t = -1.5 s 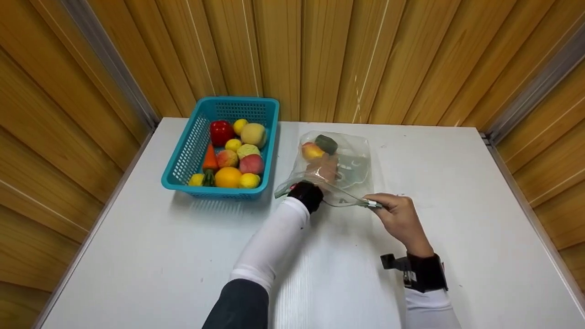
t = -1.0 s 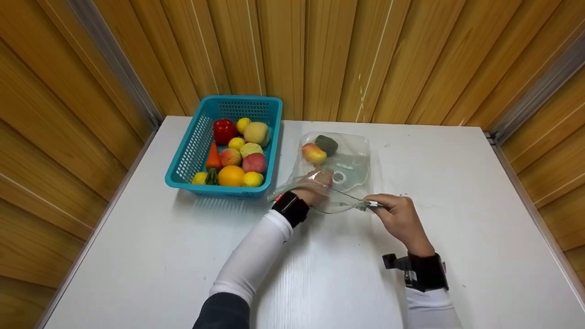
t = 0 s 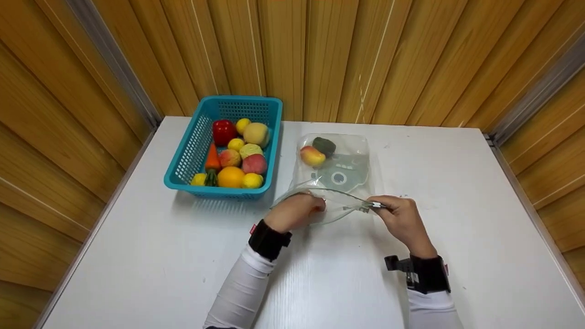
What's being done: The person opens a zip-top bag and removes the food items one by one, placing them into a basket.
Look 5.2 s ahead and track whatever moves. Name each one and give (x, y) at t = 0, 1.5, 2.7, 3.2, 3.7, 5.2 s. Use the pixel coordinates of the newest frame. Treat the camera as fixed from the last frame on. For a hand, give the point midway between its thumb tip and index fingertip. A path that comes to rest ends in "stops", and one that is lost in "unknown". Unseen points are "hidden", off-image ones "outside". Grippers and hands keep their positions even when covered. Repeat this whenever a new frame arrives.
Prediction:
slender red-orange fruit with yellow-green end: (319, 206) (314, 201) (238, 163) (224, 169) (215, 171) (215, 171)
left hand: (323, 215) (320, 207) (244, 165) (230, 167) (265, 173) (331, 190)

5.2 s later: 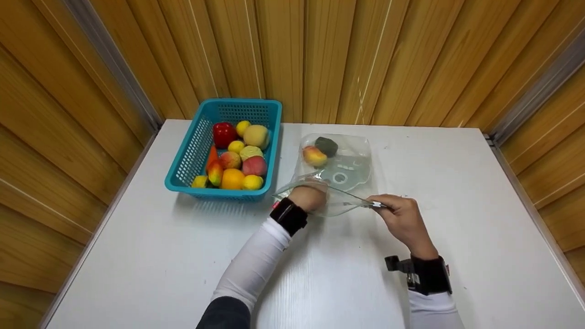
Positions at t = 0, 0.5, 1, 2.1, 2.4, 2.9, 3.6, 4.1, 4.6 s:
plump yellow-red mango: (314, 156) (314, 156) (314, 152) hidden hidden (323, 194) (314, 199) (310, 201) (306, 198)
left hand: (330, 191) (331, 179) (330, 168) (332, 168) (331, 176) (334, 198) (320, 206) (319, 209) (315, 205)

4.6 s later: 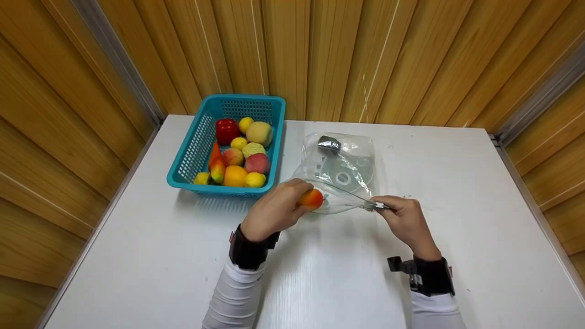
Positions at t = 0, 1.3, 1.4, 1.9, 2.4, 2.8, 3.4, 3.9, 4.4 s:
plump yellow-red mango: (311, 198) (258, 163) (255, 163) (219, 160) (206, 159) (195, 164) stops
left hand: (318, 204) (264, 164) (259, 161) (224, 158) (208, 162) (218, 162) (279, 173) (322, 202) (333, 209)

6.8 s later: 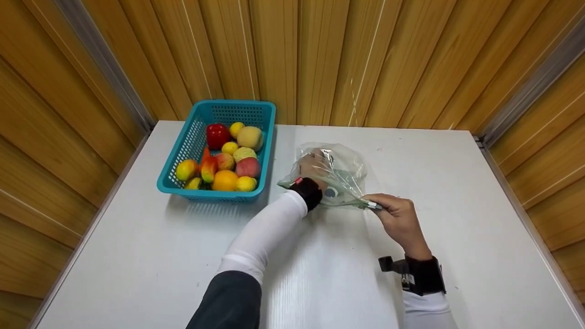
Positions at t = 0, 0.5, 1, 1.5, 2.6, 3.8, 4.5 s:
clear zip-top bag with green seal: (331, 175) (330, 175) (326, 177) (322, 176) stops
dark green avocado: hidden (323, 157) (325, 169) (328, 178) (328, 195) (324, 204) (321, 203)

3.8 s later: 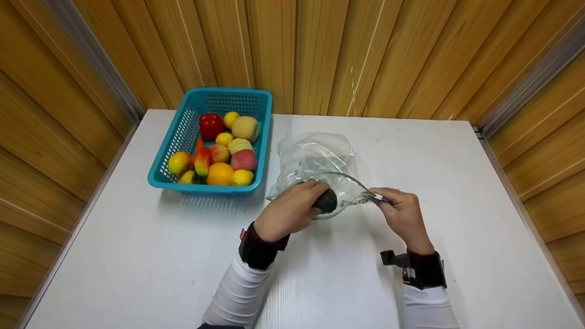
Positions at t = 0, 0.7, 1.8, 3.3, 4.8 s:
dark green avocado: (324, 200) (322, 200) (286, 160) (249, 137) (250, 139)
left hand: (328, 204) (328, 202) (293, 161) (254, 138) (302, 171)

